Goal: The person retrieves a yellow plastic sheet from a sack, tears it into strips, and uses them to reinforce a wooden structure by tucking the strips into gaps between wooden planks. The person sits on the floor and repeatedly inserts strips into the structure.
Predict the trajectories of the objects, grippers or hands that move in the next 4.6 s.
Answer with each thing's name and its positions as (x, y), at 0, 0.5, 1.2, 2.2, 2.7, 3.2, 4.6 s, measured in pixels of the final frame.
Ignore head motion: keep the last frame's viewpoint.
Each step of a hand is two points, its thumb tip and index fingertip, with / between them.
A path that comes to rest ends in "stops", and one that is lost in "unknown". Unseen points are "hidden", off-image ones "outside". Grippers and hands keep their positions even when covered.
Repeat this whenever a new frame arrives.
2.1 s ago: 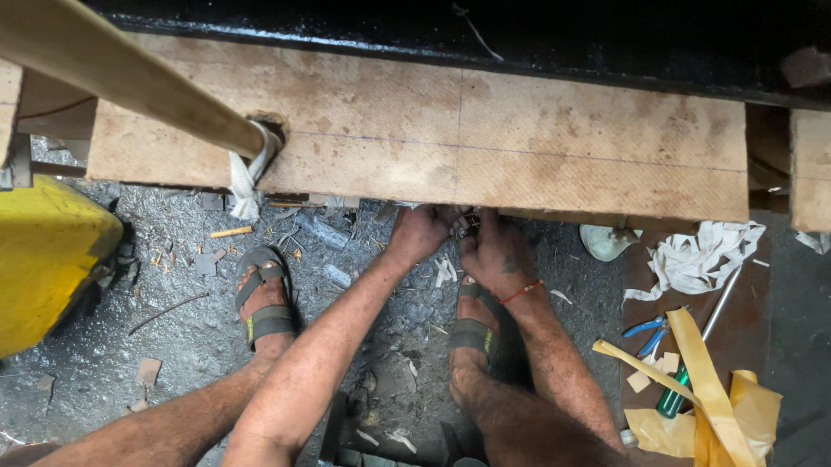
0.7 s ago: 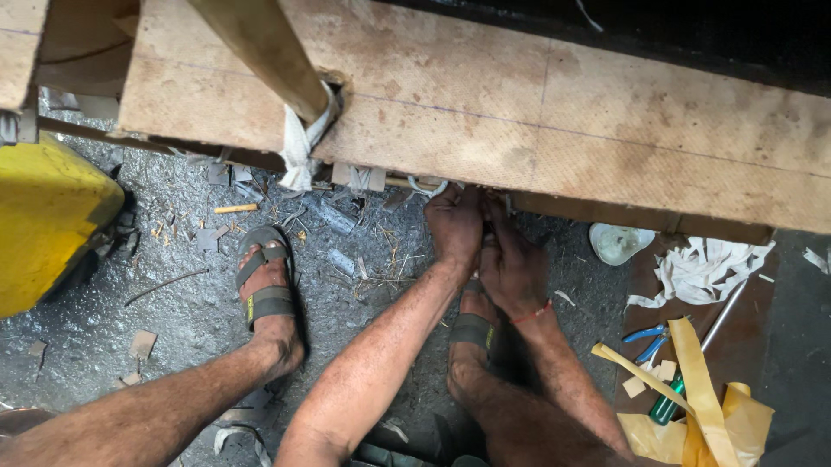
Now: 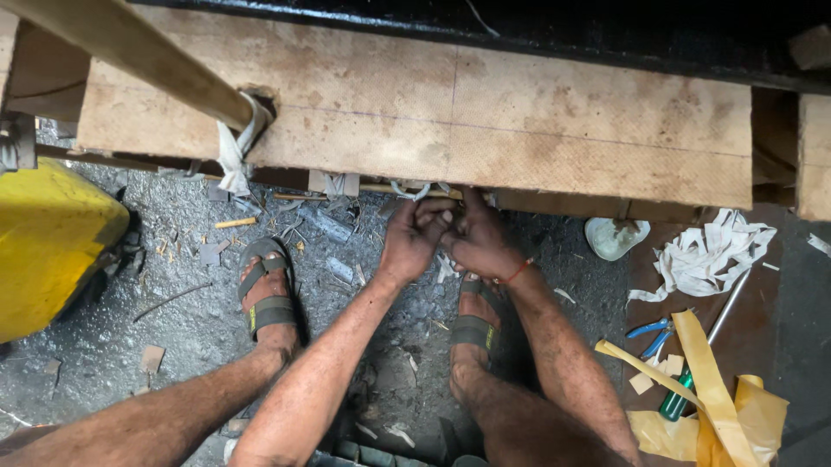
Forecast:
small folded yellow strip: (445, 218) (442, 220) (452, 193) (439, 193) (451, 220) (476, 198) (440, 190)
left hand: (449, 214)/(446, 202) (445, 220)/(430, 232) (459, 201)/(465, 190) (446, 206)/(436, 209) (442, 200)/(444, 223) (442, 210)/(441, 207) (451, 205)/(448, 192)
right hand: (449, 237)/(456, 182) (457, 224)/(464, 182) (471, 194)/(467, 190) (443, 231)/(432, 175) (453, 228)/(466, 187) (460, 197)/(451, 197) (454, 231)/(460, 184)

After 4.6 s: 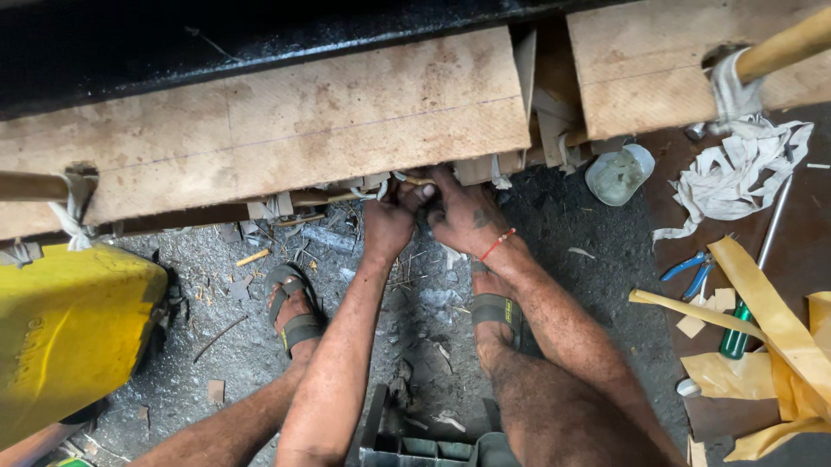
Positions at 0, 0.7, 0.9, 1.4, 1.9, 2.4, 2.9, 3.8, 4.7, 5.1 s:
small folded yellow strip: (414, 179) (430, 198) (435, 199) (435, 201) (435, 204) (428, 200) (428, 201) (428, 198) (427, 199) hidden
left hand: (428, 191)/(422, 178) (424, 184)/(419, 190) (424, 186)/(421, 183) (413, 201)/(411, 200) (418, 198)/(421, 197) (389, 189)/(411, 188) (390, 190)/(410, 191) (389, 188)/(410, 188) (390, 191)/(404, 185) (423, 196)/(420, 186)
right hand: (437, 215)/(432, 168) (439, 201)/(432, 200) (447, 210)/(441, 210) (597, 214)/(609, 198) (586, 207)/(612, 194) (445, 229)/(422, 201) (448, 237)/(448, 203) (447, 236)/(430, 212) (442, 202)/(431, 186) (443, 190)/(440, 179)

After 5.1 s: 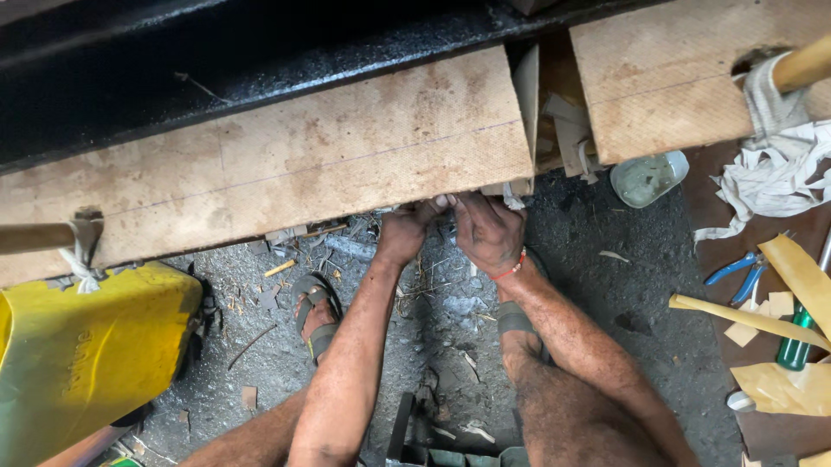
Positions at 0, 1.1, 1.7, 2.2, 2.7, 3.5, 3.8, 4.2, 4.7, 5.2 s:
left hand: (442, 203)/(438, 193) (435, 174)/(445, 178) (454, 204)/(453, 183) (452, 197)/(465, 204) (465, 209)/(469, 189) (451, 205)/(447, 192) (440, 194)/(442, 191) (454, 190)/(448, 181) (436, 166)/(434, 167) (423, 149)/(426, 150)
right hand: (460, 199)/(456, 188) (468, 212)/(452, 177) (458, 212)/(467, 157) (490, 239)/(486, 200) (497, 255)/(498, 236) (527, 281)/(529, 264) (541, 296)/(544, 278) (569, 314)/(574, 295) (606, 360)/(623, 344) (631, 391)/(648, 376)

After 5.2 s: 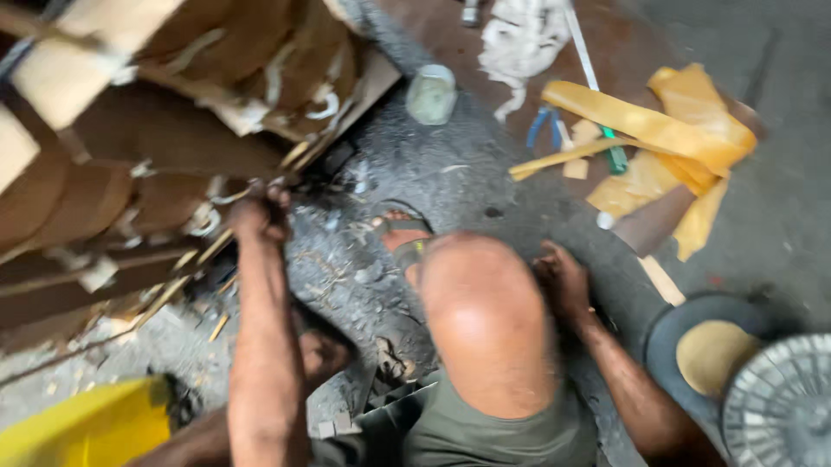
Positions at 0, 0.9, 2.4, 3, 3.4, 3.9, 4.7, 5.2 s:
long yellow plastic strip: (636, 123) (636, 123) (347, 148) (361, 163) (360, 187) (356, 166) (334, 138) (334, 138)
short yellow plastic strip: hidden hidden hidden hidden hidden (455, 184) (436, 209) (436, 212)
left hand: (254, 176)/(257, 175) (240, 203)/(258, 200) (341, 185)/(349, 186) (391, 224)/(379, 204) (399, 220)/(401, 227) (382, 217)/(388, 220) (405, 216)/(415, 207) (399, 230)/(405, 223)
right hand: (538, 264)/(545, 246) (528, 256)/(529, 235) (444, 171)/(452, 114) (424, 180)/(422, 152) (436, 176)/(435, 151) (464, 167)/(473, 146) (467, 194)/(464, 160) (481, 193)/(467, 185)

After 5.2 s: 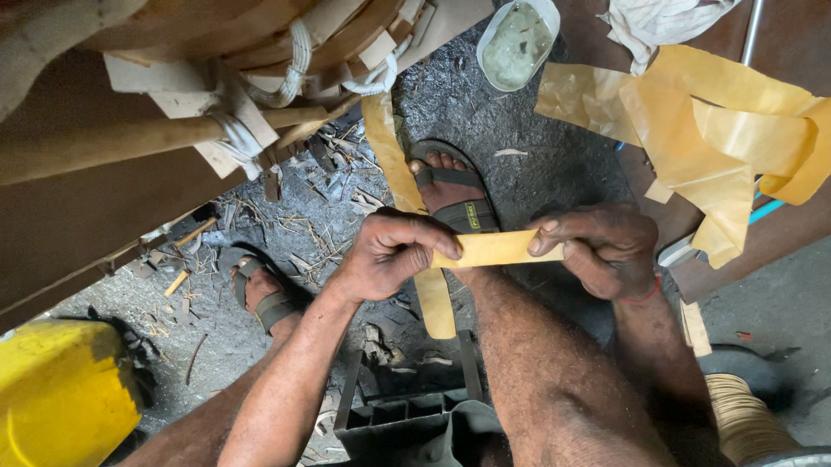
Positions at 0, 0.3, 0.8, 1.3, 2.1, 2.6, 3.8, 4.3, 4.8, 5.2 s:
short yellow plastic strip: (496, 248) (495, 233) (522, 307) (506, 212) (472, 216) (410, 214) (423, 217) (425, 174) (421, 134) (406, 135)
left hand: (439, 258)/(448, 250) (468, 253)/(444, 252) (465, 333)/(496, 307) (475, 220)/(475, 182) (466, 224)/(465, 208) (405, 192)/(407, 180) (422, 222)/(430, 189) (413, 174)/(410, 145) (369, 110)/(378, 86) (390, 118)/(387, 89)
right hand: (564, 236)/(552, 225) (527, 232)/(572, 172) (569, 302)/(571, 286) (543, 201)/(574, 145) (491, 201)/(504, 141) (503, 94)/(511, 84) (457, 184)/(465, 179) (485, 124)/(457, 105) (420, 110)/(419, 81) (394, 94)/(388, 89)

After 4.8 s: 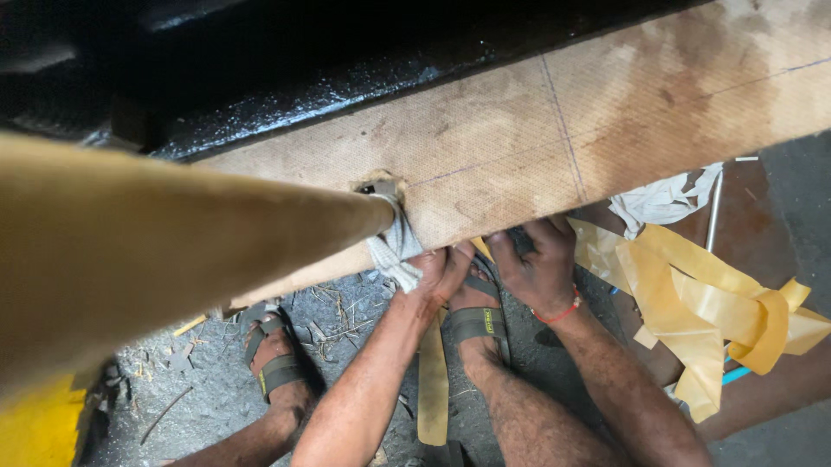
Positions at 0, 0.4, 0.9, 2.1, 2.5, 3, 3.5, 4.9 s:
short yellow plastic strip: (480, 246) (470, 245) (458, 236) hidden (466, 224) (461, 242) (469, 198) (452, 239)
left hand: (438, 218)/(445, 203) (455, 228)/(456, 207) (456, 211)/(463, 199) (463, 212)/(462, 202) (460, 205)/(464, 204) (455, 225)/(462, 230) (456, 208)/(456, 198) (449, 209)/(454, 224)
right hand: (495, 229)/(500, 209) (478, 214)/(474, 209) (477, 199)/(468, 185) (477, 217)/(476, 199) (477, 219)/(470, 200) (462, 220)/(460, 202) (474, 199)/(468, 187) (467, 233)/(469, 227)

